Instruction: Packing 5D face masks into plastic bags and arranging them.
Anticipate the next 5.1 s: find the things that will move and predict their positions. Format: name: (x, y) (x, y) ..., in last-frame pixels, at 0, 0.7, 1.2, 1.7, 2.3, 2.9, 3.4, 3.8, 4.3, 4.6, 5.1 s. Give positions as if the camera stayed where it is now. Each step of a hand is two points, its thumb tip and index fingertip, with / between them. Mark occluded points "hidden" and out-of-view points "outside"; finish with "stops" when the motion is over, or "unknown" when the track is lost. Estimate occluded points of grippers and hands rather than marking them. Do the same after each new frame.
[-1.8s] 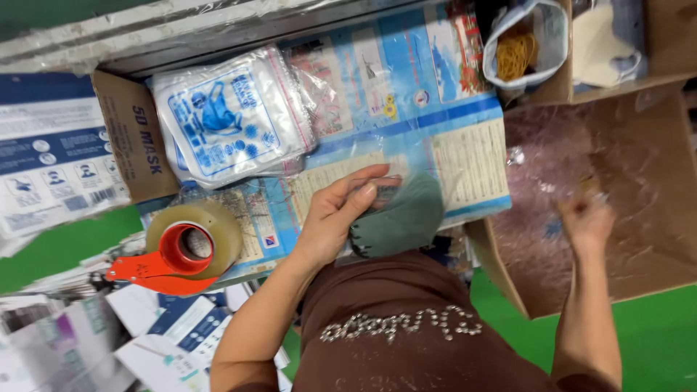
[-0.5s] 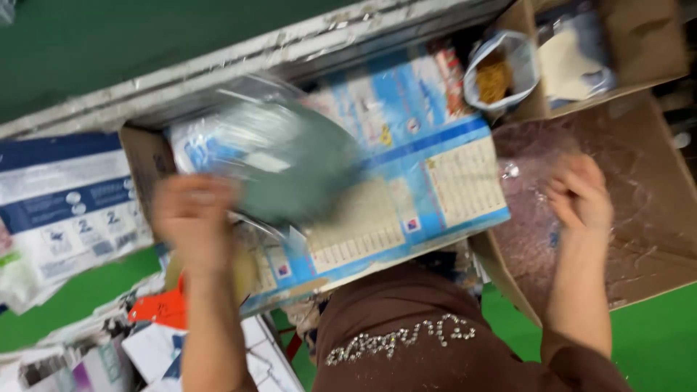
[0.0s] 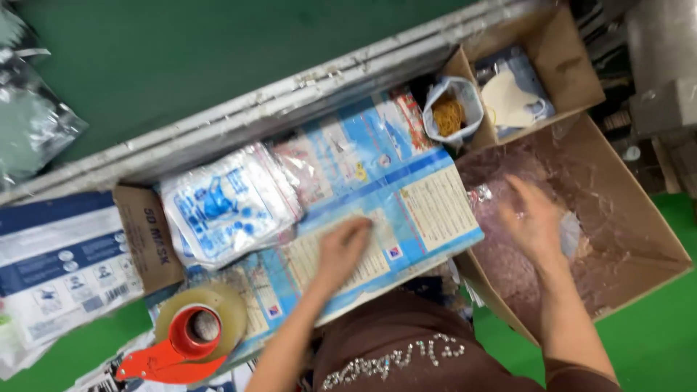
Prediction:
stack of green masks with black loops: hidden outside outside outside (235, 73) (313, 294) (325, 253) (324, 266) (338, 252) (334, 275) (347, 288)
left hand: (366, 231)/(369, 222) (387, 232)/(387, 227) (390, 227)/(390, 223) (391, 234)/(392, 232) (355, 225)/(294, 178) (359, 251)/(338, 211) (347, 258)/(341, 234) (353, 261)/(338, 229) (358, 289)/(358, 272) (349, 275)/(349, 251) (370, 289)/(371, 266)
right hand: (501, 205)/(508, 178) (287, 75)/(288, 45) (298, 66)/(300, 36) (308, 2)/outside (359, 64)/(335, 20) (358, 258)/(345, 220) (365, 251)/(367, 212) (359, 245)/(348, 223) (369, 278)/(367, 236) (367, 262)/(357, 238) (378, 273)/(367, 245)

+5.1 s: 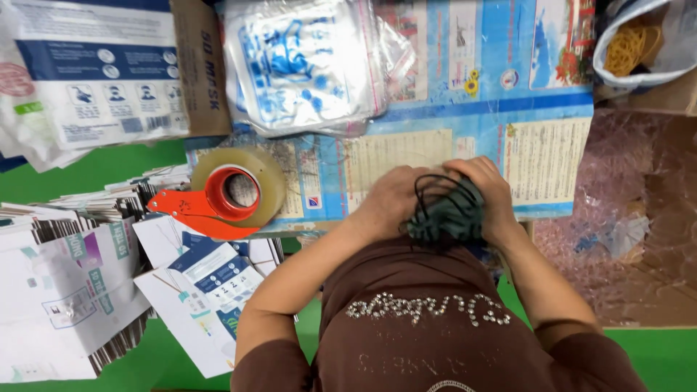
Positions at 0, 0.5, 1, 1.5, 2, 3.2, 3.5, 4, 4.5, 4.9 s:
stack of green masks with black loops: (446, 215) (425, 186) (395, 44) (411, 109) (405, 199) (442, 210) (430, 228) (445, 213) (466, 222) (468, 252)
clear plastic bag: hidden hidden (298, 58) (366, 117) (410, 189) (432, 190) (424, 209) (438, 199) (456, 210) (462, 249)
left hand: (433, 212)/(450, 189) (389, 154)/(401, 139) (331, 44)/(326, 43) (376, 148)/(373, 131) (440, 213)/(438, 154) (414, 187)/(407, 159) (420, 196)/(403, 132) (419, 191)/(426, 153) (440, 186)/(455, 165) (401, 211)/(418, 212)
right hand: (446, 197)/(449, 162) (425, 177)/(422, 133) (386, 83)/(390, 54) (399, 136)/(398, 110) (441, 194)/(442, 171) (485, 167)/(494, 156) (417, 147)/(416, 127) (552, 178)/(563, 169) (542, 201)/(543, 186) (509, 207)/(505, 207)

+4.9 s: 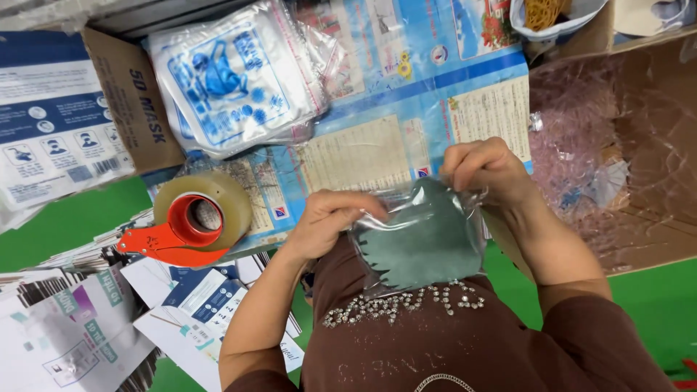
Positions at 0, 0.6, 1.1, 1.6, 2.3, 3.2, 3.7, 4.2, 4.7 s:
stack of green masks with black loops: (420, 237) (414, 180) outside hidden hidden hidden hidden hidden hidden
clear plastic bag: (420, 235) (414, 176) outside hidden hidden hidden hidden hidden hidden
stack of green masks with black loops: hidden hidden hidden hidden outside (482, 130) (336, 165) (355, 170) (375, 148)
left hand: (361, 208)/(379, 206) (359, 173)/(358, 162) (385, 101)/(392, 86) (412, 143)/(415, 133) (418, 150)/(423, 140) (285, 198)/(318, 126) (373, 197)/(362, 156) (375, 195)/(373, 160) (367, 193)/(372, 164)
right hand: (462, 186)/(458, 186) (466, 107)/(469, 86) (442, 113)/(440, 101) (421, 112)/(423, 94) outside (397, 183)/(387, 138) (387, 182)/(388, 129) (391, 187)/(385, 150) (409, 182)/(403, 141)

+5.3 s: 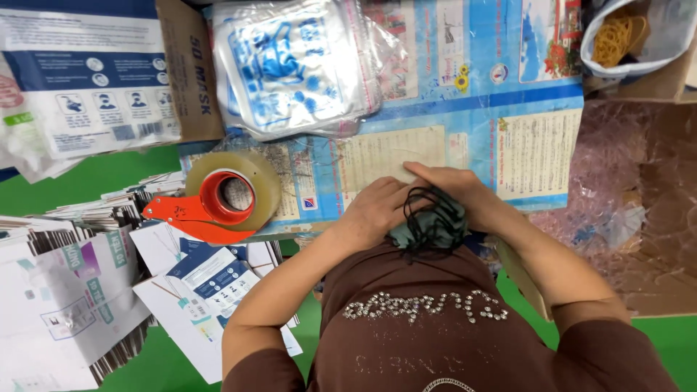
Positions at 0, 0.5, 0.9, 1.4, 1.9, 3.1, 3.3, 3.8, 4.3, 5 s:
stack of green masks with black loops: (431, 222) (394, 50) (410, 89) (423, 178) (410, 200) (435, 206) (425, 220) (436, 203) (453, 208) (449, 249)
clear plastic bag: hidden (292, 70) (279, 60) (350, 184) (408, 204) (431, 190) (423, 205) (432, 188) (446, 199) (444, 247)
left hand: (407, 212)/(430, 197) (341, 63)/(333, 53) (328, 100)/(324, 91) (383, 190)/(362, 134) (421, 208)/(414, 171) (408, 186)/(396, 165) (416, 193)/(410, 139) (412, 183)/(400, 129) (425, 183)/(436, 157) (376, 212)/(390, 219)
right hand: (429, 209)/(409, 165) (383, 80)/(396, 43) (394, 114)/(406, 73) (403, 194)/(403, 162) (440, 205)/(430, 190) (510, 151)/(512, 149) (420, 159)/(421, 141) (560, 107)/(563, 87) (575, 210)/(585, 211) (492, 206)/(487, 205)

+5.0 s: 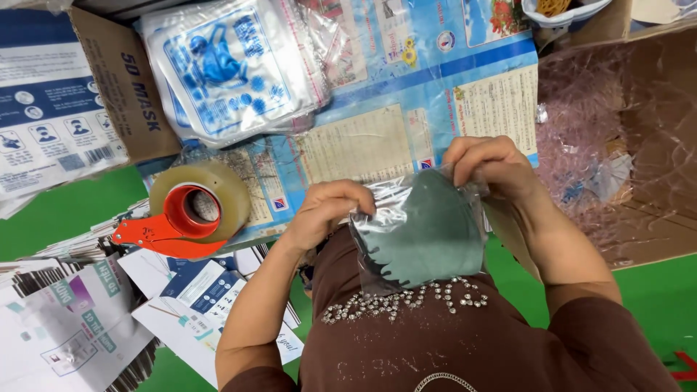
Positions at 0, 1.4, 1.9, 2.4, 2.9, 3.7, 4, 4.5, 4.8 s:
stack of green masks with black loops: (423, 232) outside hidden hidden hidden hidden hidden hidden hidden
clear plastic bag: (419, 230) outside hidden hidden hidden hidden hidden hidden hidden
stack of green masks with black loops: hidden outside outside outside (374, 152) (366, 143) (394, 199) (402, 202) (376, 201)
left hand: (353, 203)/(367, 208) (404, 140)/(407, 130) (404, 143)/(409, 134) (373, 143)/(362, 91) (369, 166)/(357, 119) (383, 187)/(359, 131) (372, 192)/(370, 161) (390, 198)/(400, 174) (357, 179)/(359, 161)
right hand: (469, 182)/(463, 181) (426, 88)/(430, 57) outside outside (390, 169)/(382, 90) (387, 174)/(387, 121) (400, 171)/(399, 151) (396, 175)/(386, 142) (386, 194)/(360, 140)

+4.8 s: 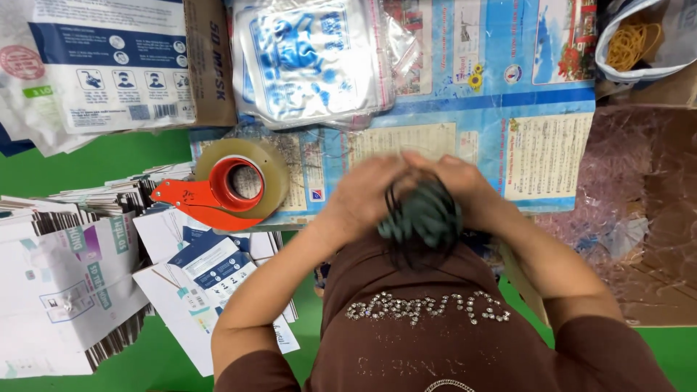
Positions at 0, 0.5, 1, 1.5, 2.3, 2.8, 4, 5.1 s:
stack of green masks with black loops: (420, 216) (417, 38) (440, 87) (434, 202) (429, 162) (451, 223) (464, 218) (447, 146)
clear plastic bag: hidden (308, 53) (360, 114) (423, 209) (425, 152) (449, 204) (456, 208) (437, 139)
left hand: (404, 192)/(412, 174) (352, 52)/(349, 46) (393, 140)/(393, 124) (437, 218)/(437, 194) (416, 165)/(399, 161) (431, 192)/(437, 141) (437, 185)/(454, 173) (379, 140)/(368, 136)
right hand: (422, 210)/(409, 154) (398, 81)/(404, 56) (414, 125)/(409, 102) (416, 216)/(416, 178) (463, 165)/(472, 151) (482, 164)/(493, 158) (587, 187)/(584, 190) (558, 148)/(566, 139)

